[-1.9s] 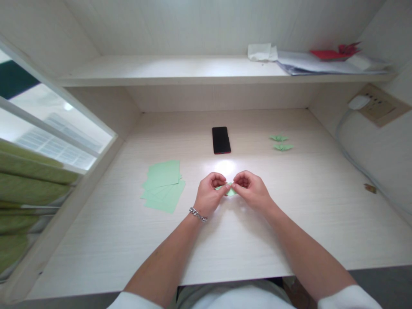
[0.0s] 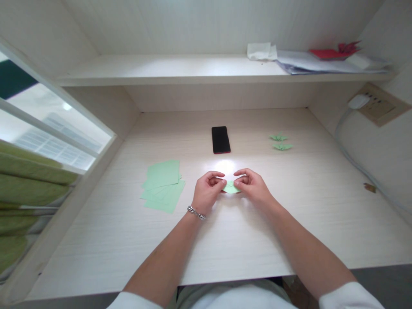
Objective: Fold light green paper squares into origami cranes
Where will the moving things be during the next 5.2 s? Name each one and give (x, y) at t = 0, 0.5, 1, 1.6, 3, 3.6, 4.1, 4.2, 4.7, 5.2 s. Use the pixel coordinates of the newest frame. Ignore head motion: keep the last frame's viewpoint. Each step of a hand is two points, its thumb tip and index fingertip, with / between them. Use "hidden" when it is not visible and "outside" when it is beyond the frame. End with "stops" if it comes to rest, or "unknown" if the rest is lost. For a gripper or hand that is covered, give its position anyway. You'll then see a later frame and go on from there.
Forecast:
left hand: (228, 182)/(225, 177) (228, 182)/(223, 176) (237, 189)/(230, 177) (231, 184)/(227, 178) (232, 186)/(230, 185) (232, 187)/(231, 184) (231, 184)/(227, 182) (230, 184)/(227, 181) (231, 184)/(229, 181) (230, 183)/(230, 181)
right hand: (234, 183)/(235, 176) (235, 183)/(235, 176) (236, 178)/(238, 172) (234, 183)/(235, 175) (234, 187)/(233, 184) (233, 185)/(235, 182) (233, 184)/(234, 182) stops

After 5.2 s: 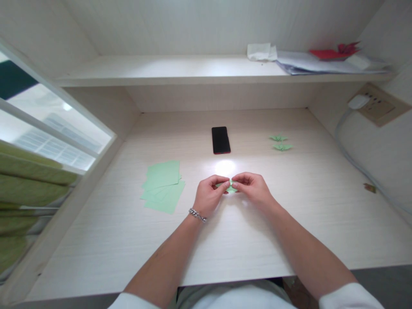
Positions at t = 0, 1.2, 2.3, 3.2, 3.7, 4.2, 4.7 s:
partly folded light green origami paper: (230, 187) (231, 190) (232, 187) (225, 177) (229, 181) (231, 191) (232, 190)
left hand: (231, 183)/(230, 181) (230, 185)/(225, 180) (229, 185)/(227, 180) (227, 180)/(225, 176) (227, 183)/(226, 173) (230, 187)/(230, 184) (229, 187)/(231, 186)

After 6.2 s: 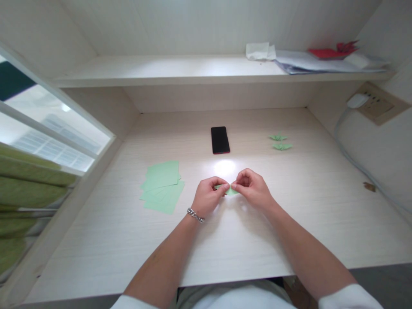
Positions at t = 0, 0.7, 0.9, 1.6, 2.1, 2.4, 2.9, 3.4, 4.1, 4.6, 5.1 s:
partly folded light green origami paper: (230, 191) (230, 189) (229, 192) (230, 179) (230, 186) (231, 188) (230, 185) (230, 185) (230, 184) (230, 186) (230, 189)
left hand: (230, 186)/(228, 188) (230, 184)/(229, 187) (229, 187)/(228, 188) (227, 180)/(224, 179) (231, 186)/(230, 182) (230, 186)/(230, 185) (231, 188)/(230, 181) (230, 185)/(230, 183) (231, 187)/(229, 182) (230, 184)/(229, 185) (230, 186)/(229, 188)
right hand: (233, 186)/(238, 183) (233, 186)/(236, 183) (232, 189)/(230, 184) (230, 184)/(231, 185) (233, 184)/(233, 183) (234, 187)/(232, 185) (234, 184)/(232, 182) (234, 184)/(231, 183) (234, 184)/(231, 184) (233, 185)/(230, 187) (233, 188)/(231, 191)

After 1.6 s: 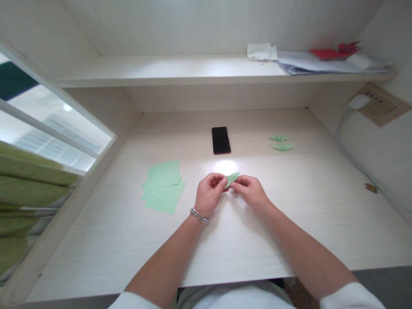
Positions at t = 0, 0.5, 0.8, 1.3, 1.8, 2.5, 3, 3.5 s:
partly folded light green origami paper: (231, 179) (231, 186) (233, 189) (231, 185) (231, 185) (231, 185) (232, 187) (231, 189)
left hand: (229, 180)/(225, 179) (232, 186)/(231, 183) (231, 187)/(231, 186) (232, 188)/(232, 181) (231, 186)/(231, 183) (233, 188)/(231, 182) (231, 184)/(230, 185) (231, 186)/(231, 188)

